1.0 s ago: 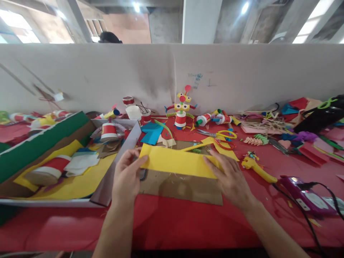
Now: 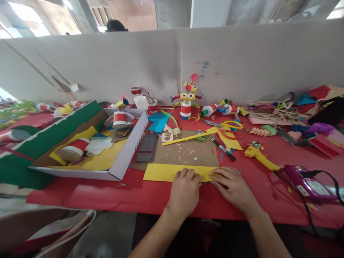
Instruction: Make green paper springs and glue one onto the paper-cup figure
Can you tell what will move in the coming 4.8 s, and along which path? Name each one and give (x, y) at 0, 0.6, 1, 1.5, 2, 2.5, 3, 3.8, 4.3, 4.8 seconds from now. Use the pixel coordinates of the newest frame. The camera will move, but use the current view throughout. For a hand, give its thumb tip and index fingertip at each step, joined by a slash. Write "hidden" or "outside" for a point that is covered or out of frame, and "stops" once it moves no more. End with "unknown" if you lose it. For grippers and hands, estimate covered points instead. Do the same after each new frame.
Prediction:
left hand: (199, 182)/(202, 179) (197, 181)/(199, 182) (197, 175)/(194, 177) (196, 173)/(191, 177) (195, 173)/(189, 176) (195, 174)/(189, 175) (172, 175)/(166, 176) (146, 174)/(147, 172) (197, 195)/(199, 177) (199, 176)/(198, 177)
right hand: (214, 180)/(209, 177) (214, 180)/(211, 180) (218, 174)/(218, 176) (220, 174)/(221, 176) (218, 173)/(222, 176) (211, 185)/(202, 175) (204, 190)/(199, 175) (204, 190)/(199, 175) (204, 191)/(200, 176) (217, 181)/(213, 179)

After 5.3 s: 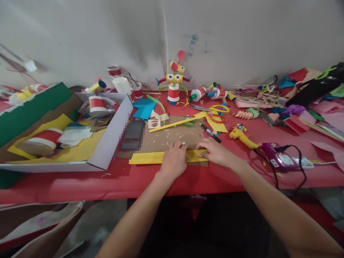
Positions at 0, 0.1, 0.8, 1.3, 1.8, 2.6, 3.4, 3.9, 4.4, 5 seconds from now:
left hand: (185, 156)/(189, 150) (185, 156)/(190, 151) (188, 162)/(192, 157) (189, 162)/(192, 157) (190, 164)/(191, 160) (170, 162)/(174, 157) (149, 165)/(158, 159) (134, 169)/(145, 160) (158, 166)/(163, 154) (157, 173)/(154, 157)
right hand: (199, 154)/(196, 152) (200, 152)/(196, 152) (208, 157)/(199, 156) (210, 158)/(201, 157) (192, 169)/(190, 152) (191, 171)/(187, 156) stops

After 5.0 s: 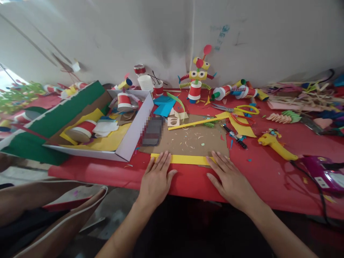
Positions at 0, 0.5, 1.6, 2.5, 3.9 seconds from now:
wide yellow paper strip: (187, 160) (188, 161) (179, 152) stops
left hand: (175, 170)/(173, 154) (187, 163)/(186, 153) (201, 147)/(202, 148) (202, 148)/(204, 147) (201, 151)/(202, 151)
right hand: (210, 175)/(207, 158) (218, 160)/(217, 161) (217, 144)/(212, 144) (215, 144)/(212, 144) (259, 147)/(256, 136)

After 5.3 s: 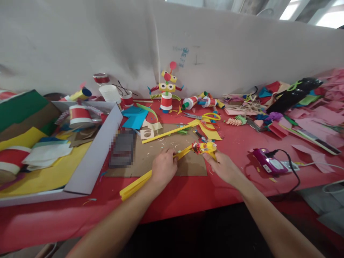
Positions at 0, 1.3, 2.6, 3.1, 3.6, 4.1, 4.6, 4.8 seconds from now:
wide yellow paper strip: (157, 171) (157, 171) (159, 151) (146, 135) (171, 116) (191, 122) (195, 135) (193, 141)
yellow hot glue gun: (209, 150) (232, 140) (234, 145) stops
left hand: (175, 157)/(176, 156) (177, 161)/(178, 164) (177, 142)/(178, 146) (171, 140)/(176, 141) (180, 135)/(181, 133) (185, 143)/(184, 145) (188, 150)/(184, 152) (184, 153)/(180, 155)
right hand: (204, 154)/(206, 161) (230, 146)/(232, 138) (185, 135)/(184, 134) (181, 141)/(179, 135) (184, 138)/(180, 137) (190, 133)/(187, 132) (199, 128)/(198, 128) (210, 122)/(212, 124)

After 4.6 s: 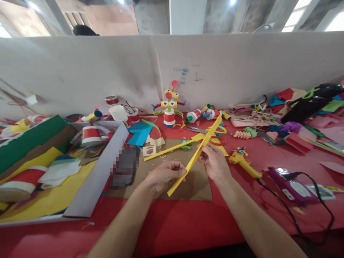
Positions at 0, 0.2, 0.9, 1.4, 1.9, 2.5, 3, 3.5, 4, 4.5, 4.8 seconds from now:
wide yellow paper strip: (197, 155) (195, 161) (190, 151) (200, 145) (197, 149) (185, 154) (184, 157) (179, 159) (174, 167) (167, 160) (168, 160)
left hand: (189, 172)/(185, 173) (185, 175)/(181, 177) (179, 170)/(177, 173) (182, 165)/(186, 167) (178, 164)/(178, 171) (170, 162)/(174, 160) (177, 162)/(179, 169) (172, 164)/(175, 164) (175, 164)/(180, 166) (168, 159)/(172, 161) (172, 161)/(174, 162)
right hand: (201, 147)/(200, 147) (212, 140)/(215, 142) (199, 155)/(191, 147) (186, 160)/(187, 157) (183, 164)/(182, 159) (199, 144)/(200, 145) (180, 161)/(180, 157) (194, 148)/(195, 147) (186, 156)/(187, 154) (187, 158)/(184, 151) (185, 160)/(183, 161)

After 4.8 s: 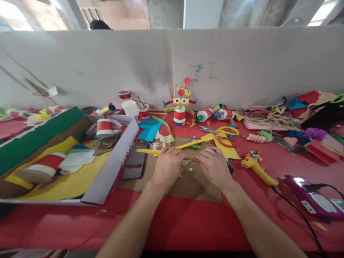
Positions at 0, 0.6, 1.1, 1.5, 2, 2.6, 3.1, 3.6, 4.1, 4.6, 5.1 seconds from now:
wide yellow paper strip: (178, 157) (179, 157) (174, 157) (183, 162) (177, 158) (181, 160) (195, 163) (212, 146) (190, 160) (180, 166) (168, 175)
left hand: (183, 158)/(184, 160) (186, 162)/(187, 164) (179, 154)/(181, 157) (186, 157)/(187, 164) (182, 155)/(184, 159) (187, 157)/(188, 163) (194, 168)/(193, 172) (181, 159)/(182, 157) (191, 163)/(195, 164) (189, 163)/(195, 156) (184, 168)/(188, 166)
right hand: (196, 158)/(193, 159) (195, 160)/(191, 163) (216, 142)/(213, 146) (197, 154)/(196, 154) (213, 145)/(210, 148) (225, 140)/(226, 141) (201, 152)/(201, 155) (224, 139)/(226, 138) (201, 154)/(200, 151) (202, 155)/(204, 150) (200, 160)/(199, 156)

